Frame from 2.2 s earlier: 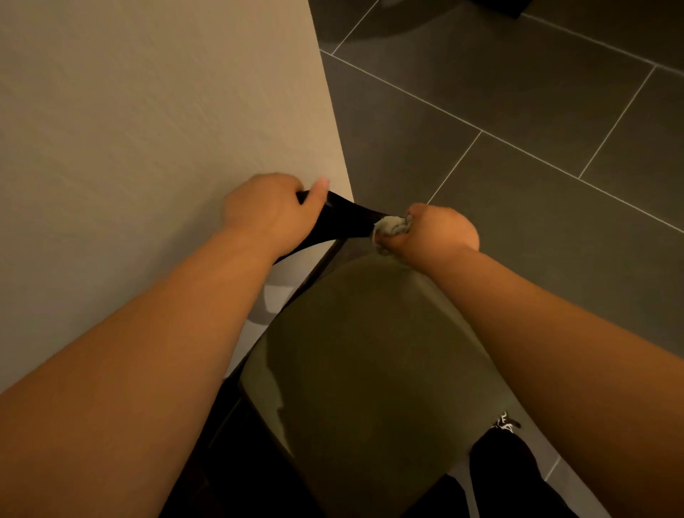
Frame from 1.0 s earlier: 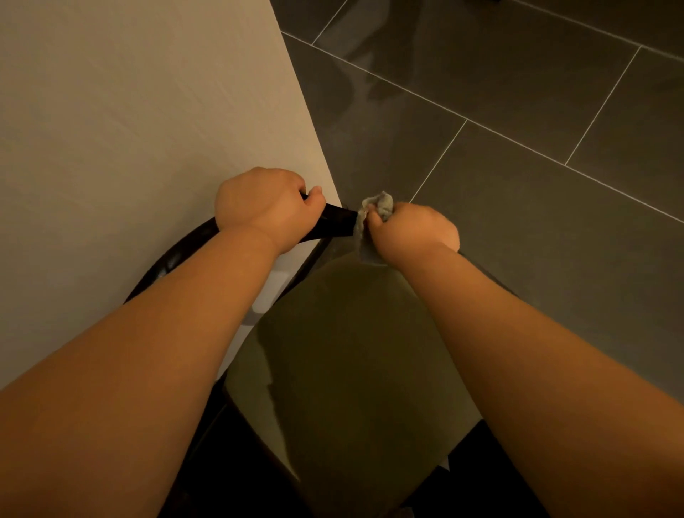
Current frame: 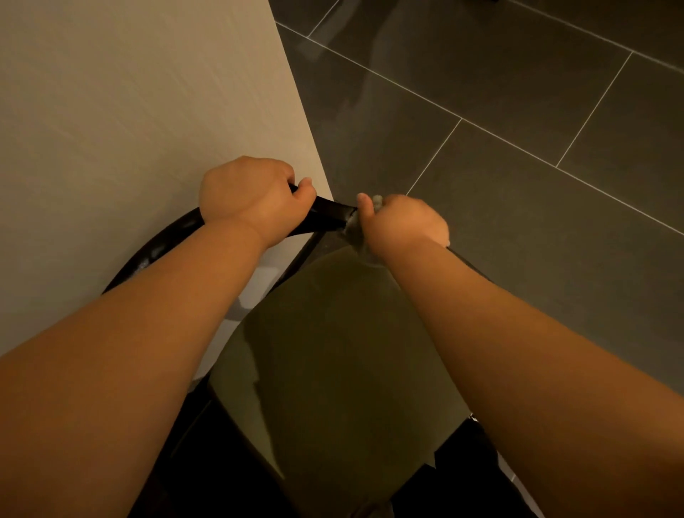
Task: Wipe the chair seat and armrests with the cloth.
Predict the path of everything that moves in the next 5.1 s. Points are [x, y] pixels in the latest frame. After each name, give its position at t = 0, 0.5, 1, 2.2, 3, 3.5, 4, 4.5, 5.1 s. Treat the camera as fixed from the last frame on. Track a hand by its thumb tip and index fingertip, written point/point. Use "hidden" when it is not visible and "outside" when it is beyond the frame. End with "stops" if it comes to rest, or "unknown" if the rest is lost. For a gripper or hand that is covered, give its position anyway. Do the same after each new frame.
grey cleaning cloth: [364, 222] [379, 222] [394, 252] [457, 305] [466, 311] [510, 357] [507, 322] [511, 326] [512, 326]
left hand: [301, 173]/[280, 199] [303, 174]/[282, 198] [304, 176]/[294, 185] [413, 211]/[387, 225] [441, 231]/[423, 233] [479, 270]/[455, 267] [445, 218]/[424, 224] [446, 219]/[427, 223] [442, 219]/[430, 222]
right hand: [364, 195]/[383, 220] [370, 213]/[392, 219] [403, 222]/[419, 235] [471, 276]/[488, 290] [487, 280]/[497, 295] [534, 330]/[547, 351] [527, 303]/[537, 305] [526, 313]/[541, 305] [524, 317]/[546, 310]

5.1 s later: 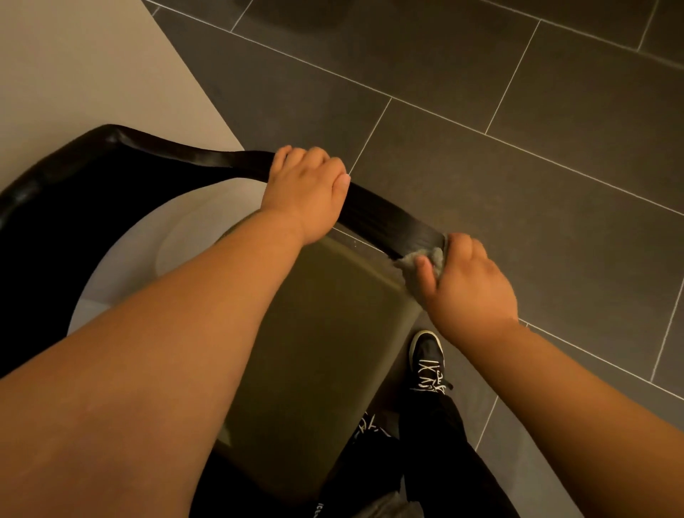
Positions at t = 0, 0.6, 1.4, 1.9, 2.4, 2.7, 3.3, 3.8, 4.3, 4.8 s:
grey cleaning cloth: [417, 269] [383, 239] [341, 207] [314, 195] [297, 198] [304, 198] [309, 197] [368, 226] [426, 189] [387, 177]
left hand: [337, 173]/[333, 181] [336, 171]/[333, 179] [294, 162]/[273, 159] [250, 156]/[231, 169] [251, 156]/[234, 170] [251, 154]/[233, 166] [256, 155]/[238, 165] [310, 184]/[285, 150] [273, 222]/[256, 223] outside/[21, 419]
right hand: [422, 256]/[448, 249] [398, 196]/[412, 213] [329, 205]/[364, 200] [308, 183]/[338, 186] [297, 170]/[315, 180] [308, 164]/[326, 180] [311, 183]/[323, 158] [364, 188]/[380, 198] [374, 141]/[398, 147] [253, 140]/[301, 94]

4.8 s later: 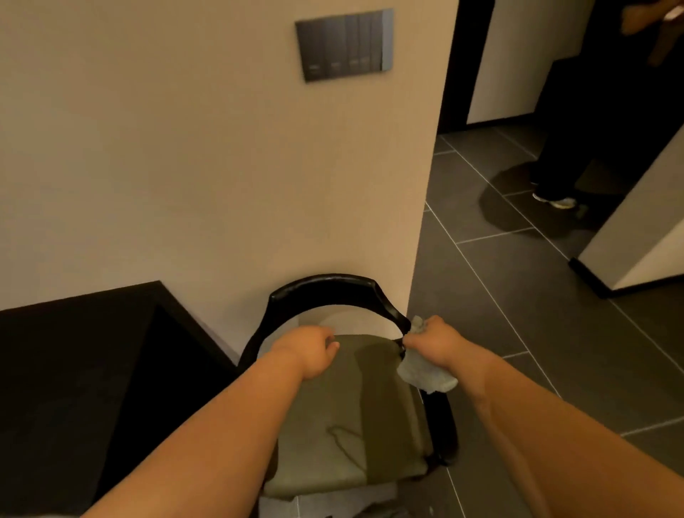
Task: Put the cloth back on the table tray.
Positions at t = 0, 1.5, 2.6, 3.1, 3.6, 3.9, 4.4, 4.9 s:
grey cleaning cloth: [423, 365] outside hidden hidden hidden hidden hidden hidden
left hand: [336, 341]/[329, 342] outside unknown
right hand: [404, 339]/[422, 335] outside unknown

